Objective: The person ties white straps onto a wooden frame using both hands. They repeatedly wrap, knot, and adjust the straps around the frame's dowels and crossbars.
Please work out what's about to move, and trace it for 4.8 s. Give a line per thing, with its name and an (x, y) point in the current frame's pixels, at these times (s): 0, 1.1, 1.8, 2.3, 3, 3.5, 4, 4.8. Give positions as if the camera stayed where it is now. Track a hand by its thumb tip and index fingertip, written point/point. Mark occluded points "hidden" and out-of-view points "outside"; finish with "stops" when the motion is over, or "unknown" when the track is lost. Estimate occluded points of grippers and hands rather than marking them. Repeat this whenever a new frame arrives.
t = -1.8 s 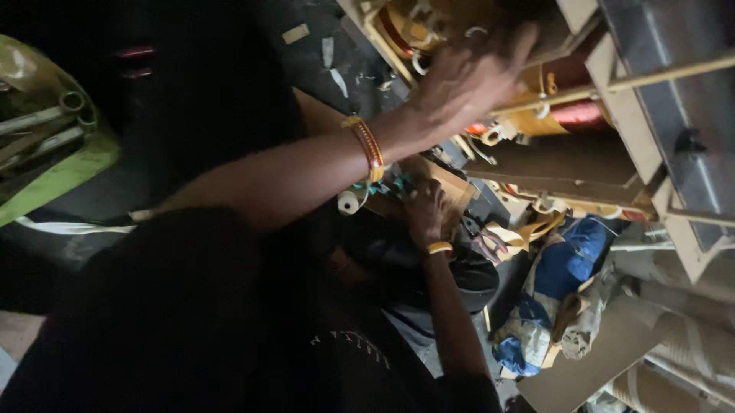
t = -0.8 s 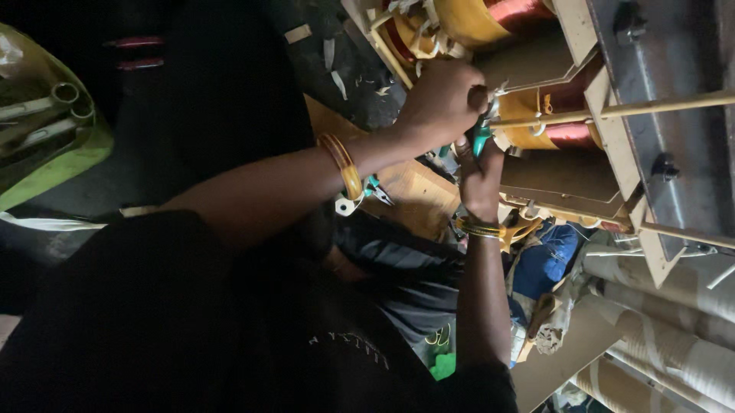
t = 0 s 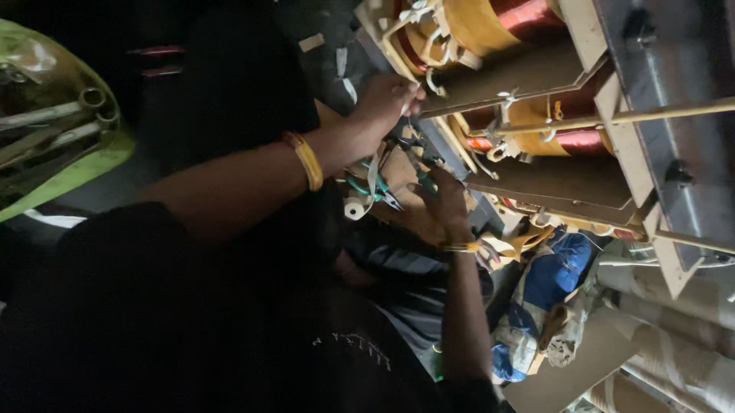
teal-handled cutters: (425, 179) (401, 193) stops
white cloth strap: (377, 163) (374, 189) (440, 115) (446, 116) (442, 116) (377, 183) (439, 118) (439, 120)
left hand: (425, 89)/(427, 101) (441, 109)/(447, 109) (437, 91)/(427, 89) (464, 82)/(454, 81) (448, 98)/(443, 98) (435, 126)/(459, 97) (436, 119)/(437, 112) (440, 113)/(436, 109)
right hand: (415, 181)/(426, 163) (467, 109)/(453, 88) (434, 86)/(426, 82) (441, 78)/(434, 54) (444, 113)/(460, 101) (427, 128)/(429, 122) (423, 137)/(418, 129) (433, 136)/(425, 130)

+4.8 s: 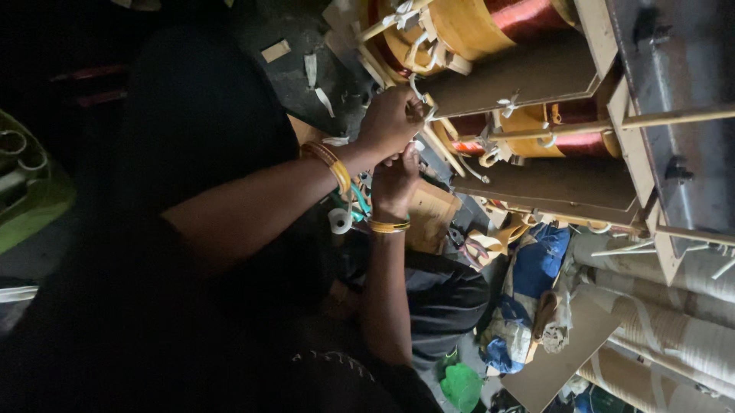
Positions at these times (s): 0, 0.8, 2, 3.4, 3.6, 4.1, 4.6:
white cloth strap: (423, 126) (427, 119) (427, 123) (428, 129) (419, 122) (424, 119) (410, 144)
left hand: (423, 119)/(419, 115) (428, 115)/(421, 131) (416, 109)/(409, 118) (428, 118)/(437, 117) (430, 125)/(437, 127) (428, 110)/(438, 119) (423, 117)/(427, 114)
right hand: (417, 144)/(409, 138) (431, 132)/(426, 132) (445, 142)/(431, 148) (433, 141)/(432, 134) (425, 116)/(429, 113) (439, 126)/(433, 123) (435, 131)/(429, 118)

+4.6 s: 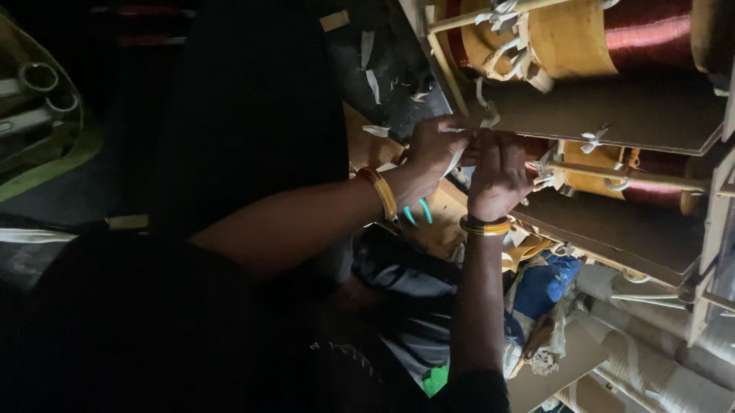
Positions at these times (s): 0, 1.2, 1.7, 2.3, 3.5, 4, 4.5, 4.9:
teal-handled cutters: (416, 210) (416, 210) (416, 210) (416, 210) (416, 207) (459, 187) (472, 164) (471, 157)
white cloth strap: (458, 151) (478, 136) (479, 136) hidden (480, 132) (490, 119) (483, 128) (419, 179)
left hand: (480, 126)/(485, 123) (483, 132)/(476, 128) (487, 108)/(491, 113) (497, 157)/(509, 137) (482, 135)/(500, 108) (492, 131)/(505, 117) (471, 142)/(473, 133) (472, 133)/(473, 145)
right hand: (488, 143)/(487, 128) (468, 153)/(474, 143) (456, 167)/(458, 167) (451, 160)/(455, 146) (405, 210)/(423, 194) (450, 179)/(442, 175) (455, 169)/(458, 153) (456, 158)/(462, 145)

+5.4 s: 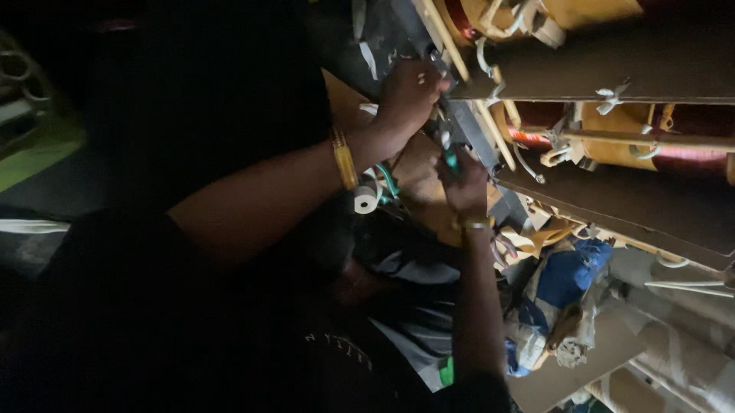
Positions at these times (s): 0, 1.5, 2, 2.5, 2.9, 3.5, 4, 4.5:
teal-handled cutters: (449, 154) (415, 191) stops
white cloth strap: (370, 172) (401, 172) (457, 98) (466, 102) (466, 103) (460, 110) (461, 119) (461, 113)
left hand: (453, 72)/(455, 88) (490, 121)/(486, 118) (462, 35)/(461, 31) (486, 61)/(476, 52) (488, 62)/(490, 49) (461, 105)/(479, 81) (456, 108)/(464, 102) (465, 110)/(467, 108)
right hand: (435, 155)/(446, 145) (500, 104)/(490, 71) (466, 53)/(452, 38) (490, 55)/(464, 62) (468, 82)/(446, 71) (453, 94)/(455, 88) (444, 112)/(447, 110) (456, 132)/(468, 128)

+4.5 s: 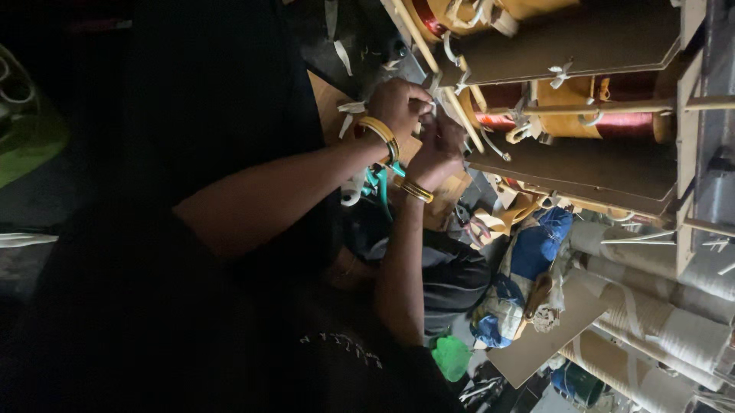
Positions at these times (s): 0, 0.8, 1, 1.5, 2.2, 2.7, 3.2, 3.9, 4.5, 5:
white cloth strap: (433, 101) (427, 88) (426, 92) (430, 85) (430, 95) (415, 104) (430, 92) (417, 112) (417, 103) (419, 106)
left hand: (436, 99)/(438, 96) (429, 90)/(421, 92) (428, 87)/(422, 89) (426, 91)/(423, 87) (416, 67)/(412, 78) (413, 82)/(411, 94) (418, 95)/(413, 100) (416, 81)/(420, 69) (428, 85)/(434, 70) (414, 96)/(428, 79)
right hand: (430, 119)/(440, 115) (430, 91)/(414, 77) (438, 96)/(419, 82) (438, 89)/(423, 76) (444, 125)/(438, 127) (433, 128)/(433, 105) (427, 119)/(425, 103) (427, 113)/(432, 96) (428, 88)/(429, 83) (430, 120)/(423, 106)

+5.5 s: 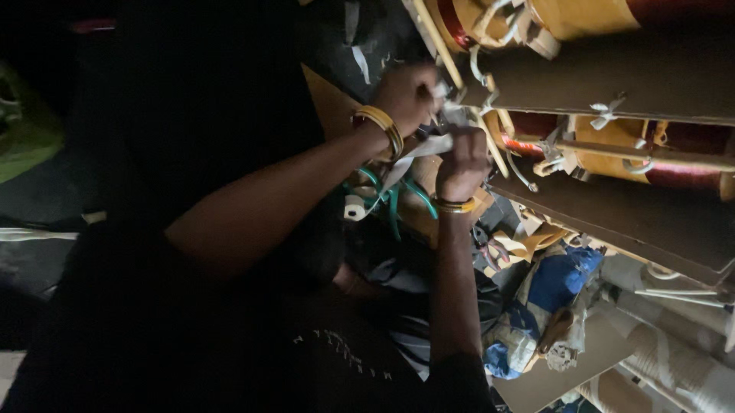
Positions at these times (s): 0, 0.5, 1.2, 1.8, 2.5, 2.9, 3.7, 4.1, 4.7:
teal-handled cutters: (403, 193) (403, 193) (391, 194) (414, 186) (449, 164) (450, 139) (422, 199) (422, 234) (422, 234)
white cloth strap: (434, 143) (462, 102) (463, 90) (450, 104) (456, 101) (450, 117) (388, 194) (498, 169) (432, 202)
left hand: (440, 97)/(430, 96) (467, 80)/(463, 88) (463, 90)/(462, 84) (452, 111)/(454, 83) (447, 109)/(453, 96) (461, 106)/(463, 119) (443, 92)/(447, 100) (473, 133)/(466, 133) (569, 123)/(597, 101)
right hand: (466, 144)/(458, 126) (416, 123)/(422, 110) (384, 156)/(391, 129) (407, 190)/(417, 183) (440, 170)/(435, 169) (437, 144)/(440, 127) (431, 179)/(447, 155) (512, 199)/(501, 196) (586, 134)/(592, 120)

